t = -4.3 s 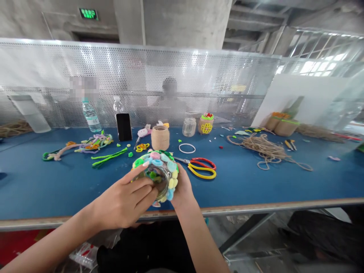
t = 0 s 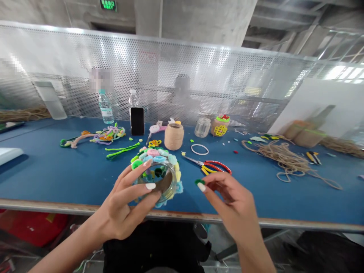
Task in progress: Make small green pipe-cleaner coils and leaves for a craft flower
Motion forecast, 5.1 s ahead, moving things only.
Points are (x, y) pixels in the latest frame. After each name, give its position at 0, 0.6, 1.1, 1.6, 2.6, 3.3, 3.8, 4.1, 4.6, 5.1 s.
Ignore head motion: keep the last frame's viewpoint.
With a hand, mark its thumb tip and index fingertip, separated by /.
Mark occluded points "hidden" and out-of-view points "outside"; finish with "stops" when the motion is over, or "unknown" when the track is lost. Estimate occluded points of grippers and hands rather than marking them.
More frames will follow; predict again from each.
twine-wrapped jar covered in colorful coils: (158, 177) (155, 163) (176, 147) (191, 135) (222, 142) stops
left hand: (146, 193)/(160, 198) (154, 172)/(158, 172) unknown
right hand: (202, 186)/(203, 185) (219, 150)/(218, 142) (233, 138)/(239, 136) (233, 137)/(235, 135) (244, 123)/(235, 122) (226, 126)/(214, 121) (224, 128)/(212, 122) (225, 130)/(212, 122) (227, 127)/(211, 122) (228, 125)/(217, 113)

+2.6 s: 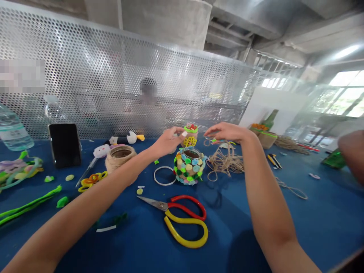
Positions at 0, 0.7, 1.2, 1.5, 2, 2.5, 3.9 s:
left hand: (186, 135)/(186, 133) (184, 137)/(184, 134) (186, 147)/(185, 137) (183, 149)/(184, 137) (181, 146)/(181, 136) (184, 131)/(181, 121) (190, 149)/(193, 148)
right hand: (213, 140)/(202, 139) (191, 150)/(175, 142) (189, 152)/(174, 143) (191, 153)/(174, 143) (193, 149)/(172, 143) (193, 146)/(178, 129) (192, 123)/(187, 122)

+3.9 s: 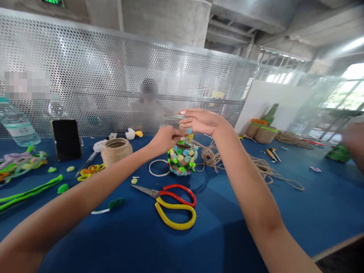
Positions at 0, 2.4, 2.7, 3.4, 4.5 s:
twine-wrapped jar covered in colorful coils: (182, 158) (182, 158) (182, 158) (182, 158) (184, 148)
left hand: (181, 140)/(185, 139) (249, 211)/(269, 220) (236, 199)/(251, 206) (183, 150)/(187, 151) (180, 144)/(178, 141)

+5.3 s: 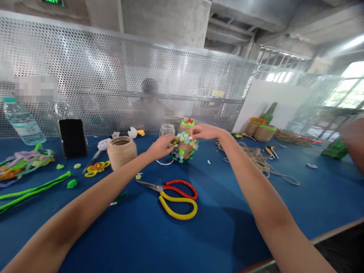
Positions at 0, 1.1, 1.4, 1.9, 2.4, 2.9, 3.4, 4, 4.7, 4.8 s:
twine-wrapped jar covered in colorful coils: (184, 146) (190, 153) (191, 153) (191, 153) (189, 152) (188, 155) (188, 155) (189, 151) (190, 154) (191, 154)
left hand: (179, 145)/(178, 142) (186, 152)/(180, 143) (183, 150)/(183, 146) (183, 149)/(180, 148) (177, 145)/(175, 146) (190, 127)/(187, 128) (192, 132)/(193, 130) (187, 153)/(183, 151) (181, 150)/(182, 148) (182, 151)/(182, 149)
right hand: (192, 139)/(194, 139) (199, 144)/(199, 143) (201, 144)/(201, 143) (200, 144)/(201, 143) (202, 144)/(202, 143) (200, 146)/(199, 144) (200, 145)/(198, 145) (200, 145)/(194, 144) (204, 147)/(199, 148) (205, 149)/(201, 150)

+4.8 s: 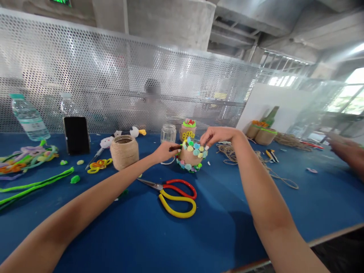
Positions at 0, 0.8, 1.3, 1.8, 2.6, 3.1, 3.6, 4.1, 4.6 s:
twine-wrapped jar covered in colorful coils: (191, 155) (192, 157) (191, 158) (188, 158) (198, 158) (199, 158) (199, 158) (198, 156) (197, 160)
left hand: (183, 151)/(182, 149) (181, 133)/(179, 133) (199, 139)/(197, 139) (188, 133)/(190, 130) (193, 162)/(183, 161) (188, 159)/(186, 158) (188, 159)/(186, 156) (192, 134)/(189, 133) (205, 144)/(202, 143)
right hand: (206, 150)/(201, 150) (209, 152)/(203, 152) (207, 152)/(202, 152) (188, 150)/(190, 150) (194, 147)/(200, 151) (196, 148)/(204, 151) (196, 148)/(200, 153) (195, 145)/(200, 148) (212, 137)/(206, 135)

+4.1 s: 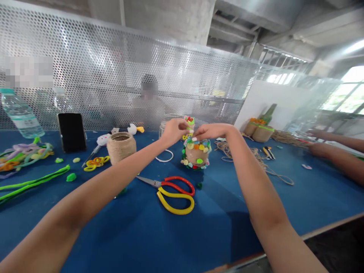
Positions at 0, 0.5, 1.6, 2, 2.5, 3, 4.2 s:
twine-wrapped jar covered in colorful coils: (196, 153) (195, 157) (196, 159) (199, 156) (196, 155) (204, 138) (206, 139)
dark green pipe-cleaner coil: (199, 186) (199, 186) (199, 186) (199, 186) (199, 186) (198, 182) (196, 174)
left hand: (190, 131)/(187, 130) (203, 141)/(201, 141) (202, 152)/(205, 143) (195, 172)/(207, 145) (202, 153)/(201, 147) (213, 133)/(211, 130) (180, 159)/(185, 156)
right hand: (193, 143)/(198, 146) (210, 134)/(204, 132) (197, 174)/(207, 136) (199, 171)/(204, 139) (209, 169)/(208, 147) (202, 185)/(201, 180) (196, 175)/(199, 174)

